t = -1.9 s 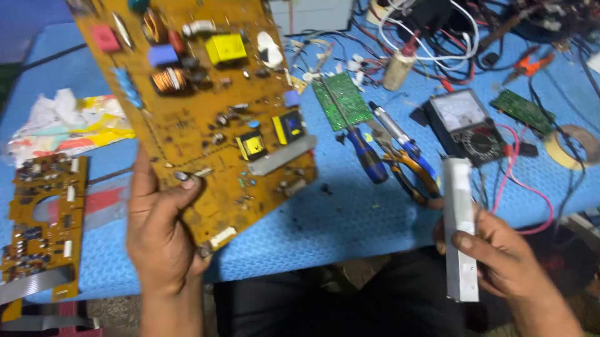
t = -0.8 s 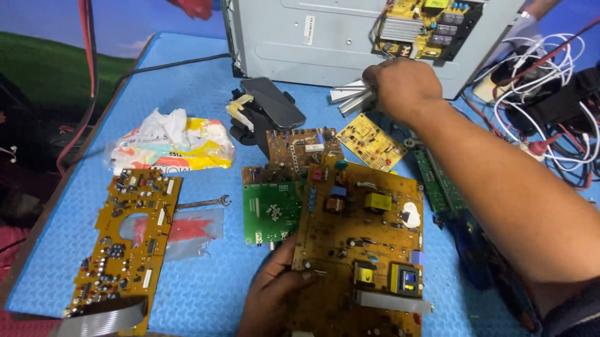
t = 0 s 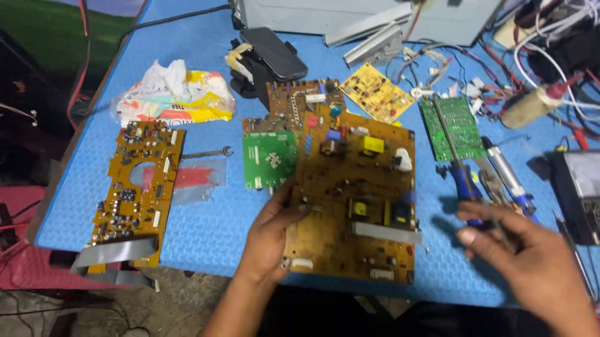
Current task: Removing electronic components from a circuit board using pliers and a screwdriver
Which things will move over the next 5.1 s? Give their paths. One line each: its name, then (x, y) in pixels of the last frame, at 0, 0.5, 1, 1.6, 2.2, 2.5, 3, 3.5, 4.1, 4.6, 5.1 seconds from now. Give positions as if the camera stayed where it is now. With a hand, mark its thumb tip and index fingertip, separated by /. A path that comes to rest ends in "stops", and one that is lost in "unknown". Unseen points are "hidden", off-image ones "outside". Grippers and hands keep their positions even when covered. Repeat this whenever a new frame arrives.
large brown power supply circuit board: (352, 195) (399, 213) (398, 229) (413, 236) (473, 188) (499, 194) (457, 190) (420, 206) (390, 223) (387, 228) (394, 231)
small thin screwdriver: (502, 234) (489, 277) (504, 294) (491, 304) outside (522, 315) (533, 292) (560, 287) (439, 293) (441, 296) (425, 289)
left hand: (305, 211)/(307, 171) (340, 223)/(337, 183) (418, 279)/(421, 239) (437, 299)/(436, 275) (459, 306)/(467, 298) (464, 302)/(464, 289) (380, 269)/(391, 231) (380, 282)/(376, 232) (393, 298)/(380, 255) (385, 307)/(367, 311) (401, 275)/(415, 201)
right hand: (464, 239)/(462, 209) (451, 289)/(440, 248) (462, 304)/(444, 264) (455, 312)/(441, 266) (470, 334)/(478, 284) (462, 305)/(472, 264) (477, 295)/(482, 253) (545, 318)/(549, 294) (451, 330)/(440, 278) (446, 324)/(440, 281) (433, 324)/(431, 283)

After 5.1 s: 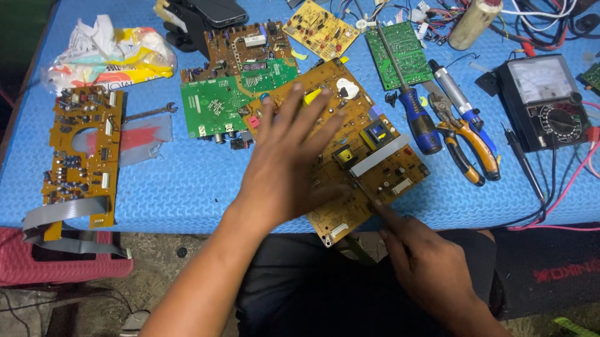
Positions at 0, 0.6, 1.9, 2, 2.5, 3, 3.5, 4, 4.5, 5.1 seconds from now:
small thin screwdriver: (377, 208) (374, 198) (375, 200) (372, 199) (380, 195) (374, 196) (369, 194) (369, 187) (366, 181) (373, 199)
left hand: (348, 194)/(346, 114) (346, 197)/(348, 134) (340, 198)/(343, 133) (341, 198)/(343, 133) (340, 196)/(344, 132) (342, 195)/(343, 135) (337, 199)/(344, 131) stops
right hand: (386, 238)/(381, 202) (388, 233)/(376, 195) (387, 236)/(382, 199) (379, 233)/(378, 199) (397, 235)/(387, 195) (381, 232)/(382, 198) (377, 224)/(375, 193) (385, 226)/(373, 186) (390, 212)/(369, 181) (392, 243)/(382, 202)

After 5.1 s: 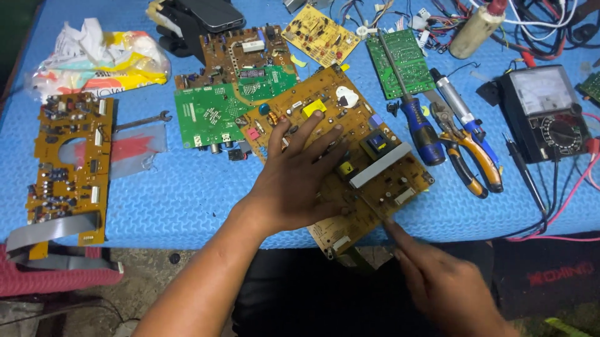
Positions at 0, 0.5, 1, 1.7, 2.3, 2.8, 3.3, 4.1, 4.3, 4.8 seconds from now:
small thin screwdriver: (381, 215) (368, 205) (367, 198) (368, 198) (369, 200) (366, 198) (370, 193) (438, 196) (430, 192) (418, 185)
left hand: (346, 213)/(347, 146) (346, 214)/(346, 147) (347, 214)/(347, 147) (370, 219)/(338, 163) (360, 192)/(348, 151) (370, 208)/(347, 154) (359, 204)/(349, 142) (387, 179)/(359, 164) (389, 182)/(367, 175) (389, 183)/(374, 173)
right hand: (401, 262)/(391, 220) (380, 245)/(375, 205) (393, 236)/(372, 204) (391, 241)/(373, 199) (399, 246)/(370, 203) (401, 237)/(370, 205) (403, 227)/(372, 194) (446, 226)/(440, 192) (444, 219)/(432, 189) (430, 214)/(416, 180)

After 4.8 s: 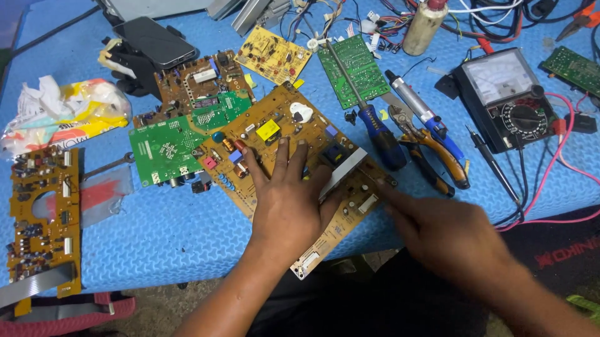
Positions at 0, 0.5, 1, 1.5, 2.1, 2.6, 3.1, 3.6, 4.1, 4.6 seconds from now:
large brown power supply circuit board: (295, 176) (294, 176) (298, 177) (291, 192) (315, 152) (363, 178) (359, 183) (354, 177) (348, 177) (350, 173)
small thin screwdriver: (378, 186) (369, 166) (430, 196) (425, 190) (417, 182) (401, 239) (398, 267) (341, 211) (329, 215) (326, 213)
left hand: (341, 190)/(327, 182) (342, 191)/(323, 176) (341, 192)/(328, 182) (316, 222)/(311, 208) (265, 222)/(305, 216) (299, 160)/(313, 169) (273, 176)/(305, 158) (297, 193)/(300, 158) (291, 193)/(298, 159) (289, 190)/(297, 159)
right hand: (392, 215)/(376, 180) (390, 178)/(371, 176) (443, 226)/(428, 187) (425, 227)/(422, 219) (418, 208)/(385, 200) (373, 245)/(369, 252) (415, 306)/(400, 291) (380, 243)/(357, 207) (366, 238)/(341, 213) (359, 239)/(338, 213)

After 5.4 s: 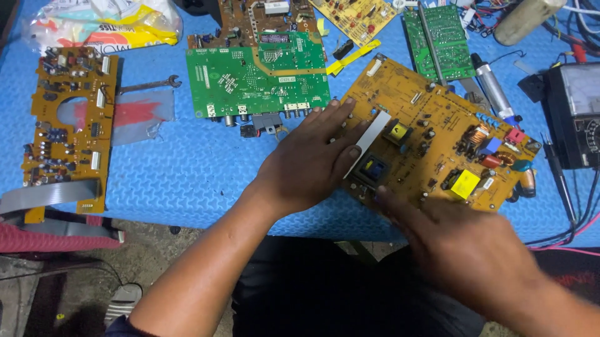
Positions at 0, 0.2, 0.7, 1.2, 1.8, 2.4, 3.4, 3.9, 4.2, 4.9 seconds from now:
large brown power supply circuit board: (432, 150) (432, 150) (434, 151) (431, 149) (432, 155) (430, 156) (426, 165) (432, 167) (431, 164) (432, 162)
small thin screwdriver: (369, 188) (367, 177) (376, 189) (369, 183) (371, 189) (365, 185) (407, 162) (393, 155) (387, 157) (398, 148)
left hand: (357, 151)/(367, 121) (356, 149)/(365, 120) (355, 149)/(366, 123) (355, 149)/(364, 120) (355, 150)/(367, 124) (355, 149)/(364, 123) (351, 147)/(365, 123) (370, 169)/(370, 117) (374, 175)/(376, 114) (374, 171)/(380, 115)
right hand: (414, 233)/(383, 194) (408, 209)/(396, 204) (417, 229)/(393, 195) (402, 223)/(383, 187) (402, 229)/(386, 193) (397, 217)/(379, 181) (435, 194)/(422, 166) (435, 201)/(407, 159) (425, 213)/(398, 163) (446, 198)/(414, 149)

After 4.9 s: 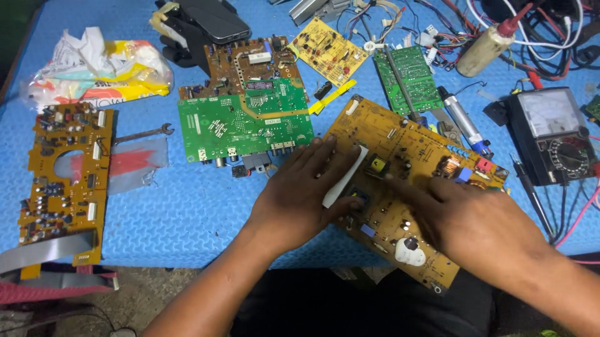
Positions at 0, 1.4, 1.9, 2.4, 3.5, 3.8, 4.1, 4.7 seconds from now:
small thin screwdriver: (378, 177) (376, 176) (367, 178) (363, 169) (360, 165) (425, 169) (525, 188) (513, 213)
left hand: (356, 202)/(357, 151) (352, 203)/(343, 150) (351, 201)/(344, 149) (353, 203)/(336, 151) (355, 200)/(344, 146) (355, 207)/(351, 151) (354, 204)/(346, 154) (360, 178)/(341, 175)
right hand: (426, 222)/(392, 178) (419, 221)/(386, 175) (398, 214)/(374, 179) (400, 201)/(367, 169) (399, 182)/(384, 177) (453, 202)/(434, 160) (512, 193)/(523, 181) (486, 218)/(496, 182)

